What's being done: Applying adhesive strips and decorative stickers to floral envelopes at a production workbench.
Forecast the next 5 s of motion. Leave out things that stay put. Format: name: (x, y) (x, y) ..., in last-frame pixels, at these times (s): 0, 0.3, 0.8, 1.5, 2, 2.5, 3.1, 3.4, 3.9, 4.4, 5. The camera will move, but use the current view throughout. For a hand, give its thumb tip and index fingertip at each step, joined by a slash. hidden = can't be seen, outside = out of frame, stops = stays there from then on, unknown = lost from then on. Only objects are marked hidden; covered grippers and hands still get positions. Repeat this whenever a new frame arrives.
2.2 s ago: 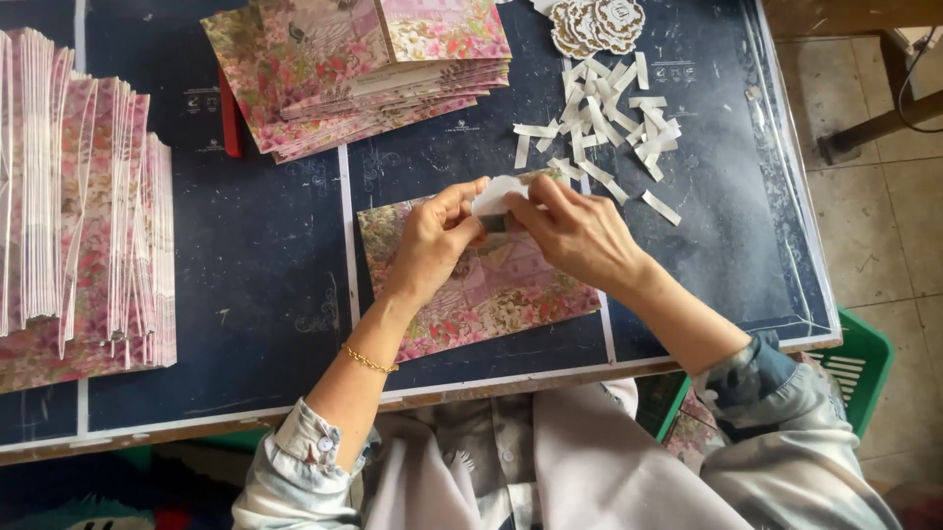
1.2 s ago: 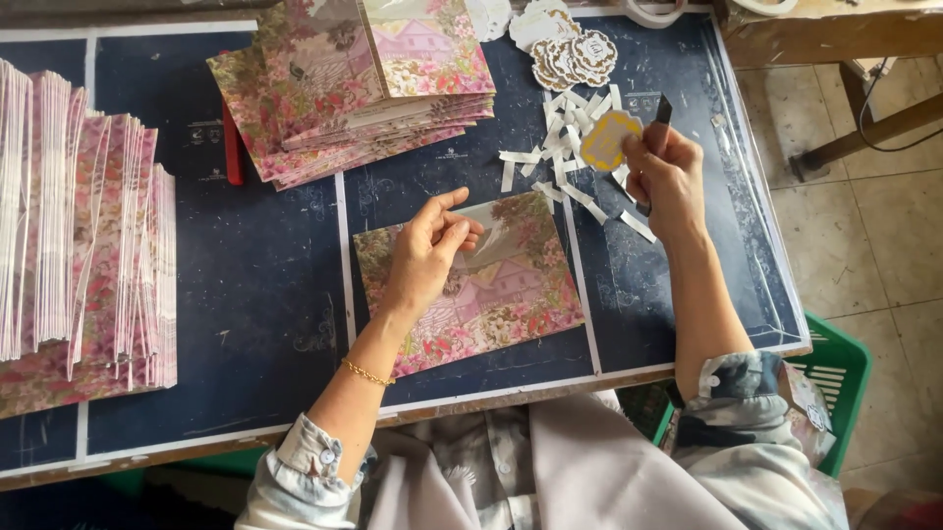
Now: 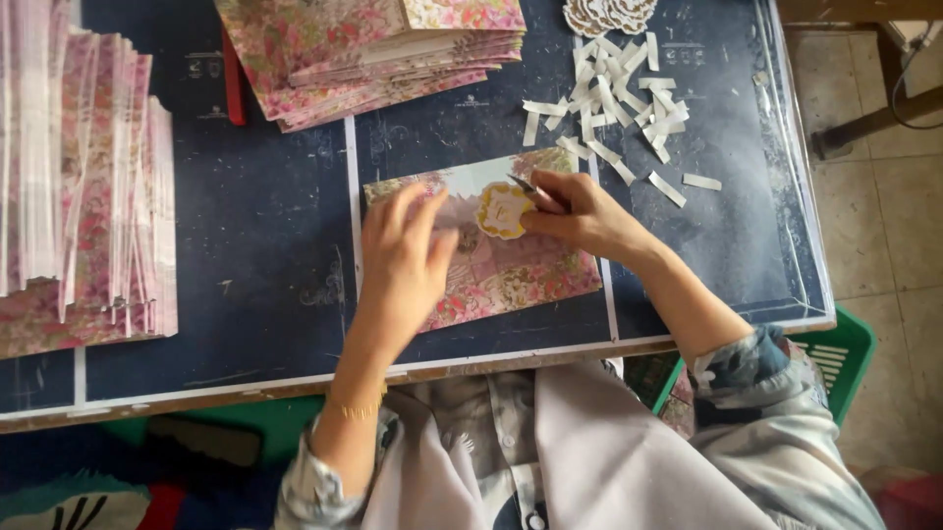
small craft knife: (539, 194) (523, 202) (516, 210) (511, 212) (475, 233) (485, 275) (547, 240) outside outside (628, 31) (520, 130)
gold and white scalloped sticker: (504, 211) (493, 222) (485, 232) (482, 231) (479, 231) (483, 233) hidden hidden hidden hidden hidden
gold and white scalloped sticker: hidden hidden hidden hidden hidden hidden hidden hidden (613, 19) (612, 33) (502, 109)
pink floral envelope: (398, 12) (398, 12) (398, 12) (398, 12) (398, 12) outside (485, 243) stops
left hand: (453, 224)/(451, 184) (469, 260)/(452, 212) (468, 253)/(449, 210) (472, 252)/(454, 212) (453, 239)/(453, 221) (368, 48)/outside (520, 314)/(481, 249) (501, 234)/(491, 224) (513, 197)/(501, 186) (512, 154)/(511, 161) (499, 133)/(496, 151)
right hand: (519, 223)/(547, 220) (511, 227)/(510, 204) (508, 233)/(501, 205) (503, 233)/(508, 216) (507, 244)/(482, 217) (495, 264)/(490, 238) (554, 234)/(554, 235) (643, 12)/(662, 14) (611, 30)/(647, 1) (606, 65)/(630, 70) (523, 152)/(514, 100)

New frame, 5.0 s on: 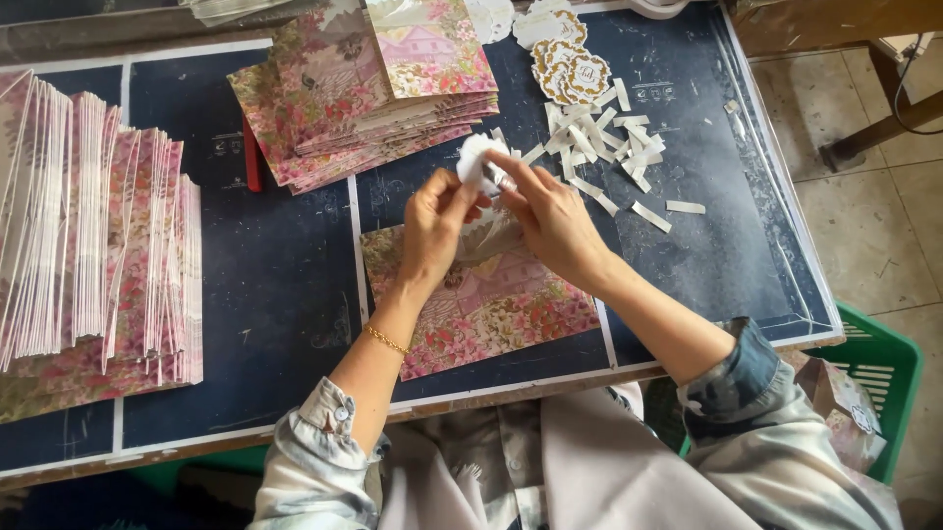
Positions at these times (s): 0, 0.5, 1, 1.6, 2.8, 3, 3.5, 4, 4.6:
small craft knife: (498, 177) (531, 164) (584, 125) (541, 175) (493, 237) (492, 236) (486, 240) (466, 283) (467, 288)
gold and white scalloped sticker: (480, 160) (488, 162) (483, 159) (516, 181) (470, 267) stops
left hand: (479, 181)/(479, 197) (481, 185)/(484, 204) (477, 184)/(479, 202) (465, 201)/(482, 185) (451, 288)/(427, 231) (454, 286)/(431, 235) (455, 286)/(449, 259) (385, 156)/(370, 109) (372, 104)/(366, 50)
right hand: (504, 196)/(490, 151) (527, 176)/(516, 130) (574, 141)/(576, 112) (534, 190)/(542, 190) (481, 261)/(479, 244) (481, 259)/(478, 245) (487, 262)/(489, 249) (463, 305)/(478, 276) (465, 305)/(477, 272)

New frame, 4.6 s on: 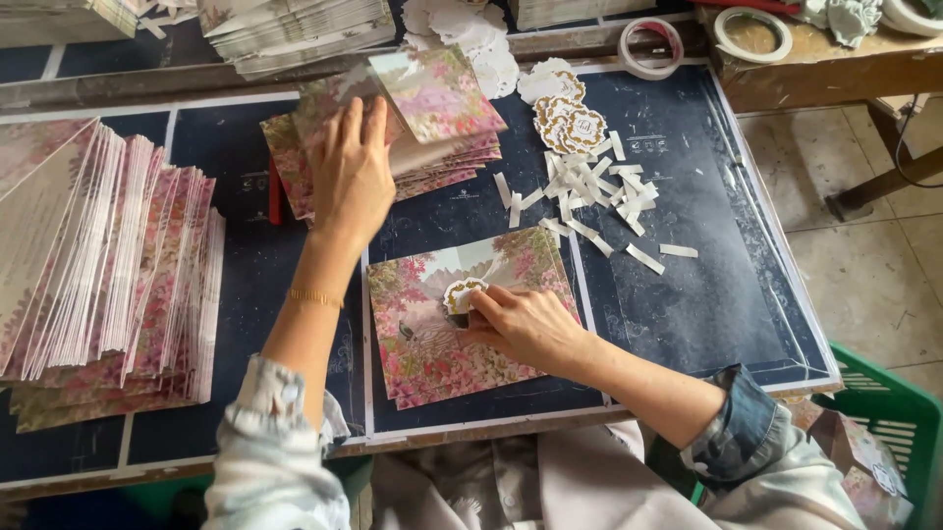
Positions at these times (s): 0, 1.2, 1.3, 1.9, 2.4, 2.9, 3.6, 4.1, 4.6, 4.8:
small craft knife: (466, 319) (602, 108) (601, 101) (522, 209) (554, 163) (491, 248) (507, 253) (501, 269) stops
gold and white scalloped sticker: (584, 130) (565, 140) (566, 138) (475, 216) (467, 216) (476, 220) (481, 274) (472, 289) stops
pink floral envelope: (401, 106) (472, 306) stops
left hand: (385, 148)/(381, 102) (497, 312)/(494, 301) (505, 298)/(496, 286) (475, 233)/(474, 242) (472, 233)/(476, 237) (473, 246)/(477, 243) (448, 268)/(442, 227) (436, 288)/(437, 250) (443, 308)/(440, 272) (449, 307)/(441, 272)
right hand: (463, 335)/(476, 304) (584, 144)/(614, 119) (586, 138)/(611, 113) (516, 228)/(516, 189) (562, 186)/(552, 151) (481, 256)/(490, 229) (499, 278)/(503, 260) (491, 292)/(490, 273) stops

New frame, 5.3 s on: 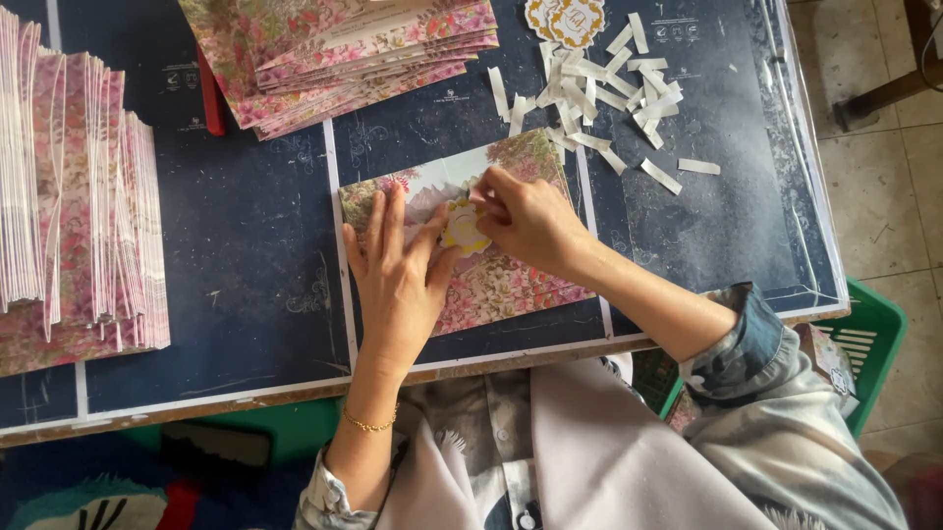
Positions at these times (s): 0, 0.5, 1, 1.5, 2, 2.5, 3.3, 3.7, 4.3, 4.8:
small craft knife: (486, 203) (458, 232) (506, 148) (551, 68) outside (521, 129) (490, 137) (497, 130) (508, 121) (517, 114)
gold and white scalloped sticker: (576, 21) (576, 21) (576, 21) (576, 21) (562, 21) (468, 135) (464, 128) (463, 128) (464, 121) (474, 128)
pink floral envelope: (365, 7) outside (458, 206) (459, 230) stops
left hand: (453, 245)/(444, 211) (333, 23)/outside (405, 238)/(415, 168) (502, 269)/(474, 242) (479, 185)/(457, 213) (469, 150)/(460, 153) (469, 155)/(471, 160) (467, 153)/(473, 156) (458, 157)/(476, 166) (465, 162)/(478, 171)
right hand: (483, 225)/(482, 203) (470, 230)/(475, 222) (501, 318)/(518, 310) (553, 125)/(561, 124) (579, 22)/(606, 5) (509, 143)/(507, 112) (524, 132)/(498, 90) (563, 100)/(578, 62) (547, 113)/(545, 106) (521, 119)/(522, 121)

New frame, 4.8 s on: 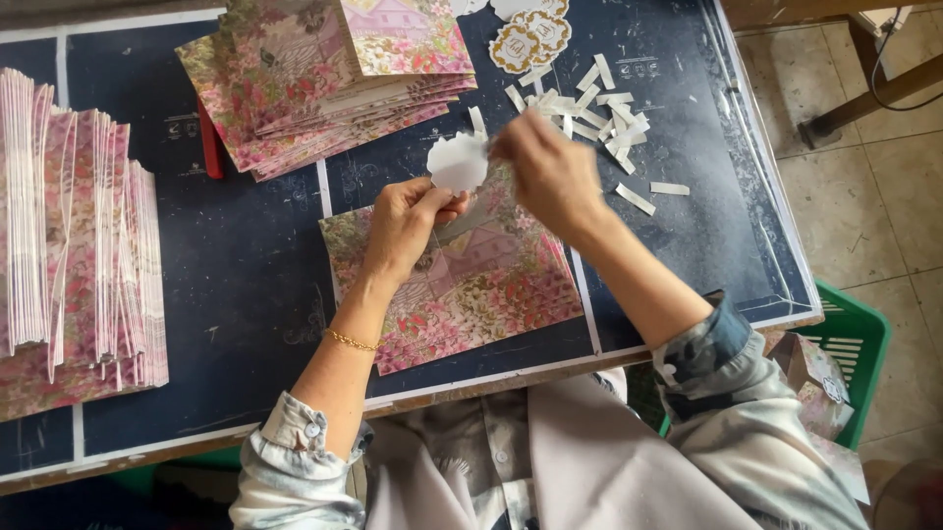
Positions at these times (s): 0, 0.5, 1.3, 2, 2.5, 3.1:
small craft knife: (497, 147) (438, 202) (468, 217) (467, 221) (466, 223) (436, 278)
gold and white scalloped sticker: (457, 162) (443, 176) (439, 249) stops
left hand: (451, 193)/(463, 201) (428, 213)/(450, 213) (410, 206)/(411, 149) (419, 271)/(405, 214) (423, 270)/(420, 236) (330, 94)/(335, 52)
right hand: (501, 152)/(502, 153) (450, 204)/(462, 195) (465, 248)/(459, 221) (462, 248)/(458, 231) (464, 244)/(460, 231) (440, 275)/(447, 247)

